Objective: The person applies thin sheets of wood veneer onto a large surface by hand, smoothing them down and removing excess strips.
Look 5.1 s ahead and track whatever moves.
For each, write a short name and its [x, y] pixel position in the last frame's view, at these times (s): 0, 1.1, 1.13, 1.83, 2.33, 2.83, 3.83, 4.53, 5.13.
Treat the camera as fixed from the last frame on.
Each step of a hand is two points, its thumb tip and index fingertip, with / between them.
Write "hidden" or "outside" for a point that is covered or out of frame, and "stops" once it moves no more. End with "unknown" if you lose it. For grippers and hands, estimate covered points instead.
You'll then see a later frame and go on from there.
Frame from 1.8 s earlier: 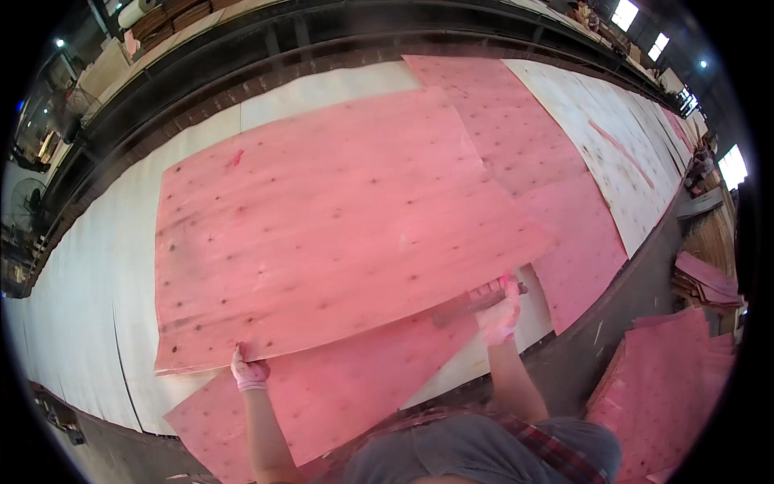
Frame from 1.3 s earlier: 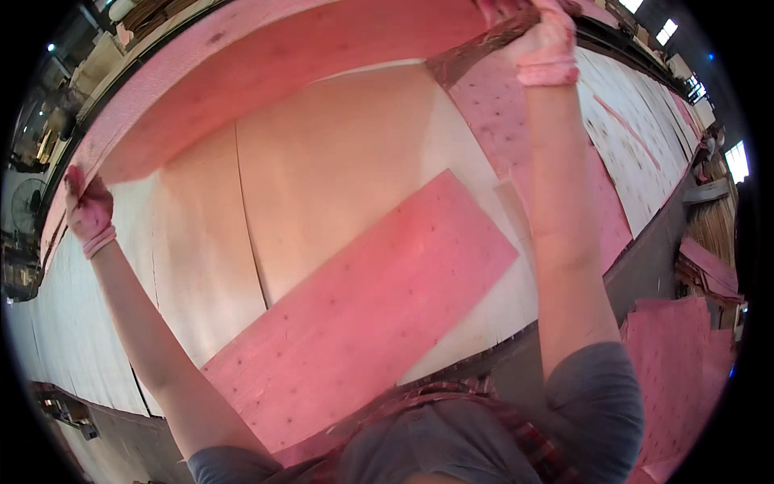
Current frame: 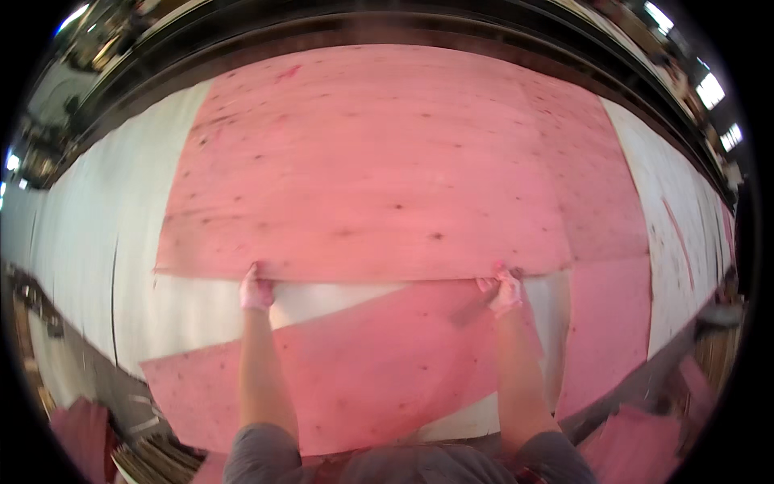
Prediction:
large pink veneer sheet: [363, 169] [360, 187] stops
medium-width pink veneer sheet: [357, 369] [357, 369] [357, 369] [323, 388] [389, 378] [357, 361] [349, 387] [302, 391] [284, 451]
flat metal knife: [478, 302] [496, 371] [495, 385] [466, 412] [484, 437] [485, 411] [497, 421] [502, 411] [509, 433]
left hand: [252, 266]/[255, 261] [230, 302]/[254, 328] [231, 327]/[254, 354] [219, 431]/[222, 422] [237, 398]/[242, 387] [250, 383]/[256, 378] [238, 379]/[252, 376] [259, 395]/[270, 402] [316, 381]/[298, 359]
right hand: [502, 266]/[498, 262] [500, 326]/[482, 338] [502, 342]/[483, 353] [484, 383]/[478, 374] [511, 410]/[510, 402] [499, 380]/[497, 375] [494, 387]/[491, 387] [502, 379]/[498, 381] [532, 404]/[516, 401]

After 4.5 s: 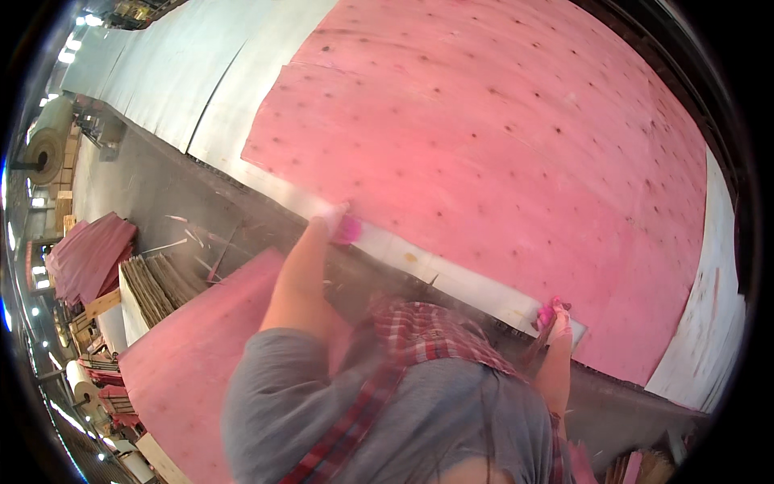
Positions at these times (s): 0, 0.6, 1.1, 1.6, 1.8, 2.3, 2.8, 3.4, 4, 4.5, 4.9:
medium-width pink veneer sheet: [435, 181] [451, 188] stops
flat metal knife: [542, 335] [553, 345] [491, 296] [417, 334] [350, 391] [252, 472] [232, 440] [251, 445] [244, 446] [325, 270] [599, 306]
plain pink veneer sheet: [193, 369] [193, 369] [193, 369] [193, 369] [238, 459] [209, 437] [205, 440] [218, 434] [221, 448] [229, 457] [221, 439]
narrow pink veneer strip: hidden hidden hidden hidden hidden hidden hidden hidden hidden [321, 290] [470, 276]
left hand: [349, 203]/[354, 216] [417, 209]/[409, 183] [325, 307]/[328, 293] [289, 450]/[289, 452] [265, 455]/[266, 457] [281, 427]/[279, 417] [253, 453]/[240, 439] [241, 462]/[232, 461] [231, 464]/[225, 457] [226, 458]/[215, 448] [219, 467]/[213, 463]
right hand: [559, 300]/[552, 304] [587, 321]/[573, 315] [512, 258]/[487, 251] [389, 313]/[382, 310] [316, 381]/[312, 370] [245, 473]/[223, 460] [238, 447]/[229, 440] [241, 444]/[241, 445] [234, 448]/[235, 446] [301, 246]/[307, 250] [617, 306]/[642, 290]

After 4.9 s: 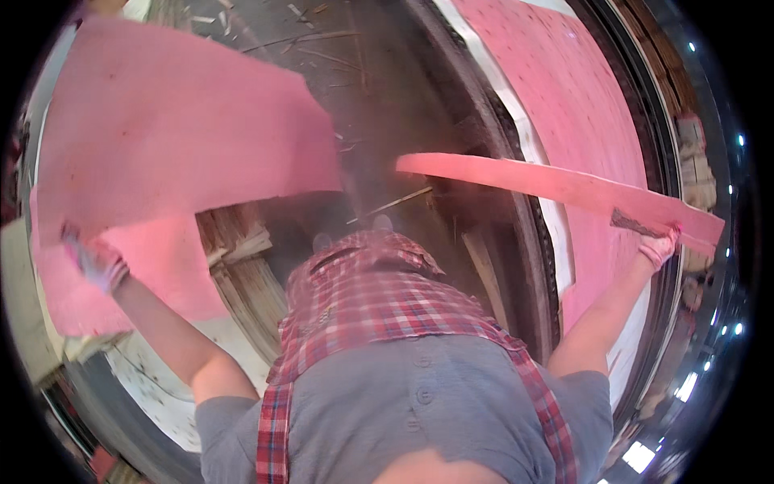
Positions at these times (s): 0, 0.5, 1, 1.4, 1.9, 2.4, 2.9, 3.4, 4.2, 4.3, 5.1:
flat metal knife: [641, 226] [580, 315] [529, 289] [525, 279] [531, 290] [535, 305] [537, 305] [570, 300] [545, 258] [545, 257] [533, 249]
plain pink veneer sheet: [181, 133] [625, 153] stops
narrow pink veneer strip: [562, 185] [503, 180] [525, 193] [518, 184] [513, 164] [521, 155] [528, 174] [557, 176] [538, 177] [537, 176] [537, 186]
left hand: [78, 231]/[70, 222] [417, 127]/[421, 139] [494, 87]/[494, 86] [490, 85]/[487, 87] [484, 103]/[479, 106] [523, 133]/[514, 117] [524, 159]/[523, 143] [534, 170]/[551, 148] [519, 172]/[535, 157] [518, 174]/[536, 160] [538, 164]/[533, 147]
right hand: [655, 221]/[665, 218] [608, 339]/[611, 328] [555, 302]/[553, 298] [548, 283]/[546, 280] [555, 283]/[548, 282] [555, 281]/[545, 286] [558, 289]/[546, 289] [596, 311]/[587, 299] [569, 288]/[558, 272] [568, 287]/[556, 272] [558, 261]/[552, 258]

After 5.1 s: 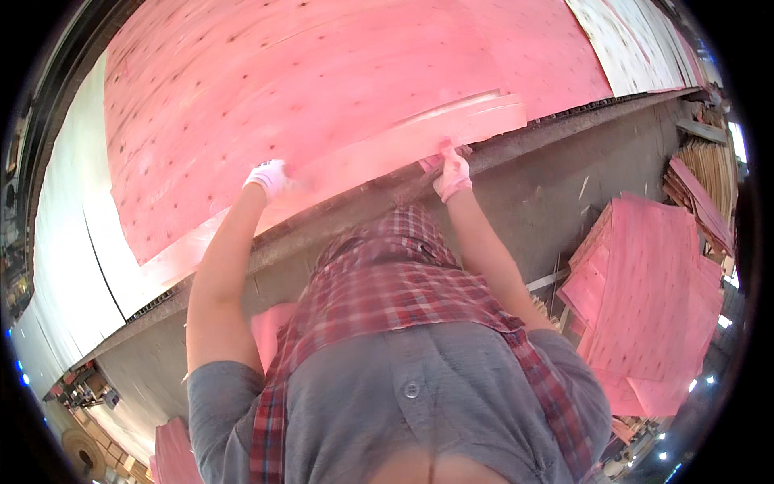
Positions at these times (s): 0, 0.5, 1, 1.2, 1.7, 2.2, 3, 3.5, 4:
flat metal knife: [426, 181] [430, 177] [431, 178] [435, 179] [441, 177] [447, 181] [431, 83] [383, 57] [466, 320]
narrow pink veneer strip: [339, 169] [346, 173] [310, 192] [298, 199] [307, 191] [329, 178] [241, 121] stops
left hand: [309, 188]/[284, 169] [290, 178]/[276, 167] [263, 225]/[274, 225] [270, 229]/[273, 224] [263, 219]/[282, 224] [306, 180]/[291, 177] [331, 129]/[327, 128] [377, 328]/[375, 320] [515, 313]/[513, 310]
right hand: [448, 140]/[440, 137] [437, 134]/[436, 135] [443, 135]/[438, 133] [444, 129]/[438, 135] [442, 132]/[439, 134] [440, 139]/[437, 140] [438, 58]/[429, 56] [338, 47]/[336, 49] [441, 351]/[450, 343]

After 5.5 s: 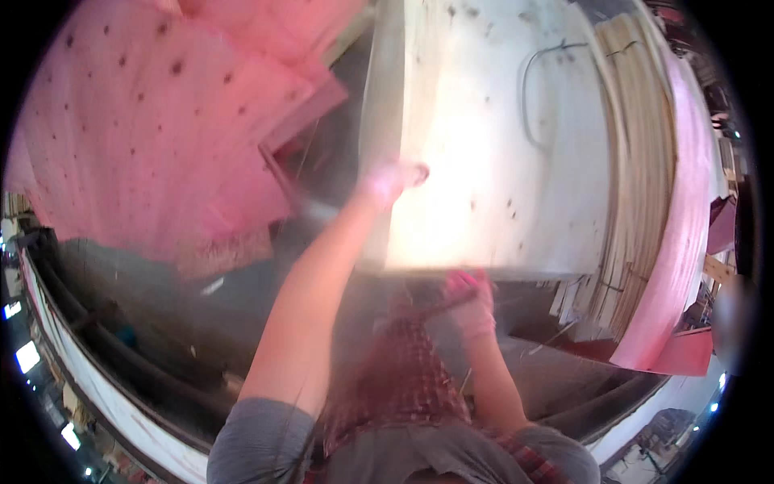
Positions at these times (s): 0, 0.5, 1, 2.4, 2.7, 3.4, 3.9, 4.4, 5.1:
flat metal knife: [445, 304] [431, 322] hidden outside outside outside [318, 474] [315, 471] [242, 418]
cream veneer sheet: [490, 145] [445, 176] [115, 357] outside outside outside outside outside outside
left hand: [417, 169]/[408, 162] [335, 433]/[350, 397] outside/[208, 480] outside outside outside outside outside outside
right hand: [482, 273]/[458, 269] [437, 300]/[429, 304] [285, 358]/[285, 353] outside outside outside [312, 482]/[316, 475] [312, 479]/[317, 475] [218, 411]/[229, 409]

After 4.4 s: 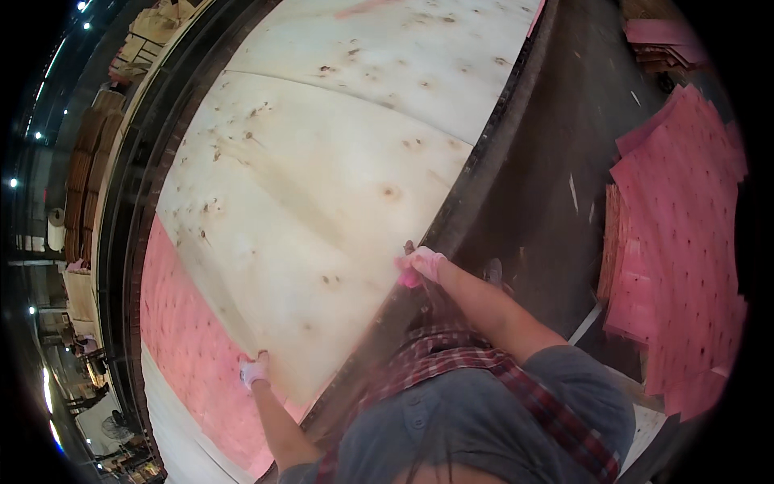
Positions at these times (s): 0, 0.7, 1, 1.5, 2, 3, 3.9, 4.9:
flat metal knife: [421, 276] [585, 278] [607, 279] [657, 239] [702, 241] [638, 195] [648, 267] hidden
cream veneer sheet: [302, 212] [314, 129] stops
knotty pink veneer sheet: [677, 242] [677, 242] [677, 242] [700, 245] [686, 269] [616, 263] [650, 298] outside
left hand: [264, 351]/[248, 355] [367, 218]/[349, 242] [563, 149]/[546, 127] [688, 137]/[694, 126] [708, 152]/[706, 146] [645, 166]/[642, 174] [726, 299]/[723, 315] unknown
right hand: [398, 260]/[401, 270] [601, 255]/[587, 258] [620, 264]/[609, 260] [672, 241]/[663, 235] [714, 262]/[711, 257] [649, 211]/[644, 213] [659, 287]/[656, 284] unknown

